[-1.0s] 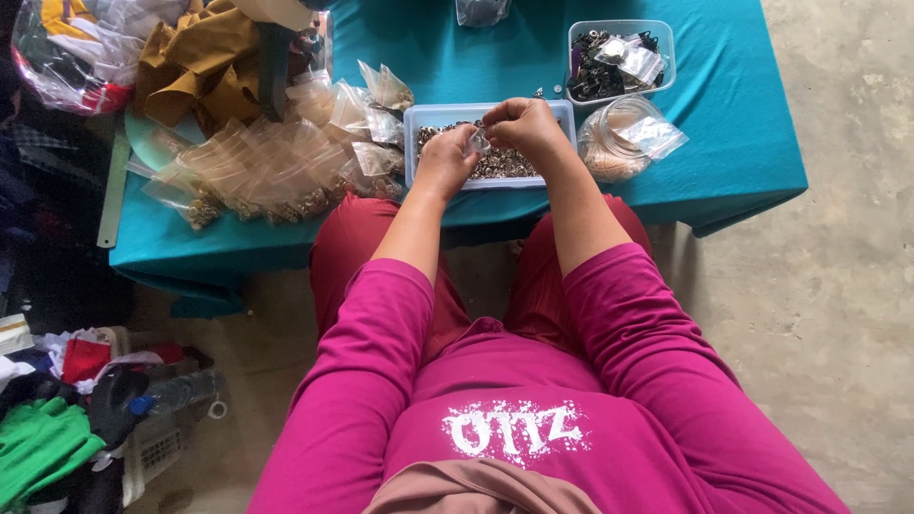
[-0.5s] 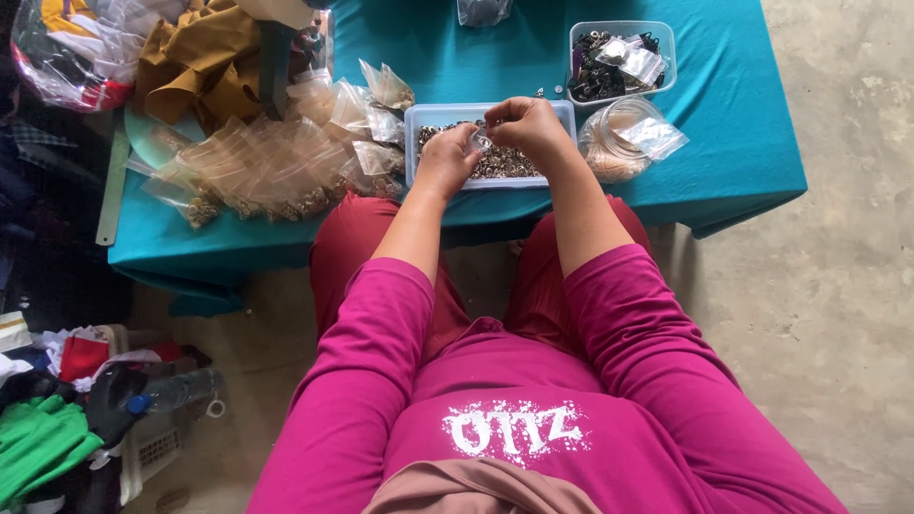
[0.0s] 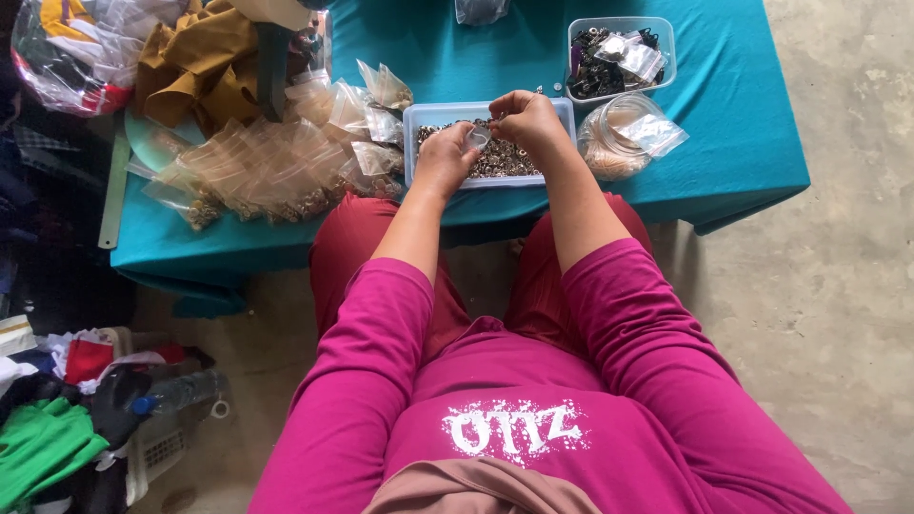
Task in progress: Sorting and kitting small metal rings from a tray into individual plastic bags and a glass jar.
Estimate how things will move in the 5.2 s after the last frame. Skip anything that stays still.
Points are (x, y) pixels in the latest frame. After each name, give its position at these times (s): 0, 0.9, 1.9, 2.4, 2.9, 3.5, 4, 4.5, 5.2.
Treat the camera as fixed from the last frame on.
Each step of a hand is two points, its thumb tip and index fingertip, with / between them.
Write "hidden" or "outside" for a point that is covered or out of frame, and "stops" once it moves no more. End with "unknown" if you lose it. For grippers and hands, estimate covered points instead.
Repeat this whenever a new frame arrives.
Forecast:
small clear zip bag of metal rings: (478, 137) (477, 137) (477, 138) (477, 138) (476, 138) (476, 134) (472, 130) (481, 139) (490, 113)
left hand: (478, 152)/(473, 129) (477, 150)/(475, 130) (478, 151)/(475, 132) (477, 152)/(475, 132) (476, 151)/(476, 131) (477, 148)/(475, 128) (480, 140)/(475, 116) (492, 163)/(482, 112) (498, 140)/(494, 132)
right hand: (492, 131)/(487, 109) (484, 132)/(476, 120) (488, 134)/(477, 120) (482, 126)/(475, 120) (487, 126)/(470, 119) (487, 119)/(471, 109) (483, 122)/(486, 130) (504, 128)/(490, 132) (492, 101)/(490, 102)

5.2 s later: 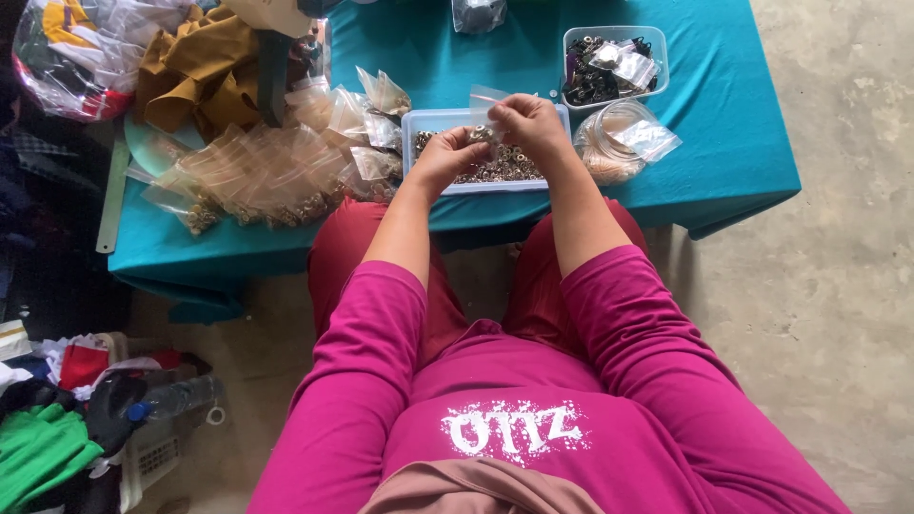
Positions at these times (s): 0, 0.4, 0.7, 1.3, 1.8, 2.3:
small clear zip bag of metal rings: (487, 119) (485, 119) (471, 133) (386, 64) (392, 79) (392, 79)
left hand: (495, 145)/(491, 137) (488, 138)/(491, 140) (481, 140)/(481, 128) (382, 61)/(383, 56) (372, 78)/(355, 52) (487, 128)/(475, 97)
right hand: (490, 107)/(488, 108) (492, 103)/(488, 115) (483, 127)/(479, 131) (486, 130)/(481, 125) (538, 114)/(537, 108) (670, 126)/(670, 137)

